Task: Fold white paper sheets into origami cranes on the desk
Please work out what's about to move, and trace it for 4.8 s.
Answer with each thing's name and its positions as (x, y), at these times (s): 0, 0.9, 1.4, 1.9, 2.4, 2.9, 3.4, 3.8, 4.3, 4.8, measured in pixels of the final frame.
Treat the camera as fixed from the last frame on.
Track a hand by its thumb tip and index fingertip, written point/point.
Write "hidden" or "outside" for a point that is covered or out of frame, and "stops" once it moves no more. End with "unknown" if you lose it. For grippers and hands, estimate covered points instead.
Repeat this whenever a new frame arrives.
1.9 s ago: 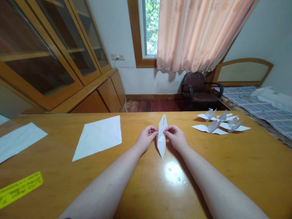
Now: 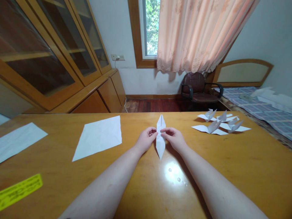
white origami paper crane: (161, 136) (158, 135) (160, 135) (160, 127) (160, 128) (160, 132) (160, 134) (161, 136) (163, 134) (161, 128)
left hand: (159, 134)/(159, 132) (157, 133)/(156, 124) (160, 137)/(160, 131) (160, 134)/(159, 134) (160, 135)/(159, 133) (158, 132)/(160, 132) (158, 133)/(162, 128) (160, 135)/(160, 129) (161, 136)/(159, 134) (158, 133)/(157, 127)
right hand: (162, 134)/(161, 132) (162, 135)/(160, 133) (165, 133)/(161, 131) (161, 135)/(160, 133) (161, 135)/(161, 132) (160, 136)/(162, 139) (161, 135)/(162, 141) (162, 133)/(163, 141) (164, 130)/(164, 137) (161, 134)/(160, 129)

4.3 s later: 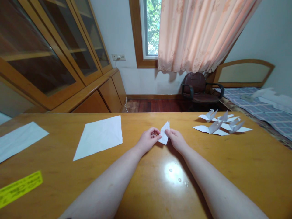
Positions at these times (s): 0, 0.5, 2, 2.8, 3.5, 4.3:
white origami paper crane: (164, 134) (162, 128) (162, 133) stops
left hand: (162, 136)/(159, 134) (159, 133)/(158, 127) (160, 135)/(160, 131) (159, 134)/(156, 121) (160, 135)/(158, 131) (160, 136)/(158, 129)
right hand: (164, 131)/(164, 137) (162, 134)/(161, 129) (164, 132)/(167, 132) (162, 135)/(163, 123) (161, 136)/(161, 127) (162, 136)/(161, 130)

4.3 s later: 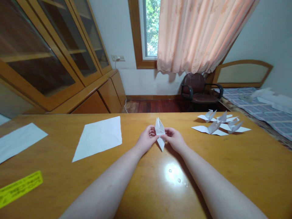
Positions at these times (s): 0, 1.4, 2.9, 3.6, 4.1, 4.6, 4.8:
left hand: (160, 136)/(157, 129) (159, 136)/(160, 132) (157, 133)/(158, 132) (158, 134)/(159, 133) (157, 132)/(157, 132) (155, 130)/(154, 129) (155, 130)/(155, 130)
right hand: (161, 136)/(161, 131) (160, 137)/(160, 134) (162, 134)/(162, 133) (162, 134)/(162, 133) (160, 143)/(159, 130) (163, 135)/(162, 129) (161, 138)/(161, 127)

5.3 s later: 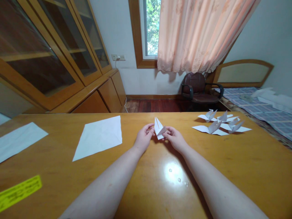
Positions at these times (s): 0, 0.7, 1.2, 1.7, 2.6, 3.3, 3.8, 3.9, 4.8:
left hand: (155, 129)/(155, 125) (153, 128)/(152, 121) (154, 131)/(153, 123) (152, 128)/(151, 123) (153, 129)/(152, 129) (154, 128)/(153, 129) (154, 128)/(152, 128) (154, 128)/(152, 127) (155, 129)/(155, 127)
right hand: (162, 134)/(162, 130) (160, 140)/(159, 134) (160, 139)/(159, 136) (162, 136)/(160, 134) (161, 136)/(160, 133) (161, 138)/(160, 133) stops

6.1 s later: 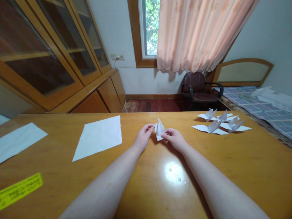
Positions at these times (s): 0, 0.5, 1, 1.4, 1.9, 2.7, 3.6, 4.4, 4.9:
white origami paper crane: (160, 130) (161, 126) (160, 128) (158, 130) (160, 133) (161, 132) (161, 136) (162, 132) (161, 128)
left hand: (154, 128)/(155, 127) (158, 131)/(158, 128) (157, 130)/(160, 127) (157, 130)/(160, 132) (163, 139)/(161, 130) (160, 134)/(159, 133) (161, 135)/(162, 134) (159, 138)/(161, 127) (160, 135)/(161, 129)
right hand: (161, 135)/(162, 135) (163, 134)/(161, 131) (163, 134)/(164, 129) (162, 136)/(164, 131) (162, 135)/(165, 132) (161, 135)/(163, 134) (162, 136)/(163, 137) (164, 131)/(163, 130) (163, 133)/(161, 133)

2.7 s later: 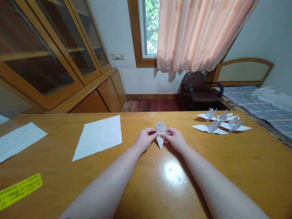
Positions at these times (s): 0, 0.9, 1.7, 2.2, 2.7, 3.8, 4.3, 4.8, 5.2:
white origami paper crane: (161, 132) (161, 136) (162, 132) (161, 128) (160, 127) (160, 128) (162, 130) (162, 132) (189, 135)
left hand: (160, 134)/(159, 133) (161, 135)/(162, 134) (159, 138)/(161, 127) (160, 135)/(161, 129) (159, 132)/(159, 130) (159, 135)/(160, 127) (158, 134)/(157, 123) (159, 136)/(160, 135) (158, 136)/(158, 129)
right hand: (161, 135)/(163, 134) (162, 136)/(163, 137) (164, 131)/(163, 130) (163, 133)/(161, 132) (163, 133)/(161, 132) (162, 134)/(163, 134) (163, 137)/(160, 134) (163, 139)/(161, 136) (192, 137)/(191, 137)

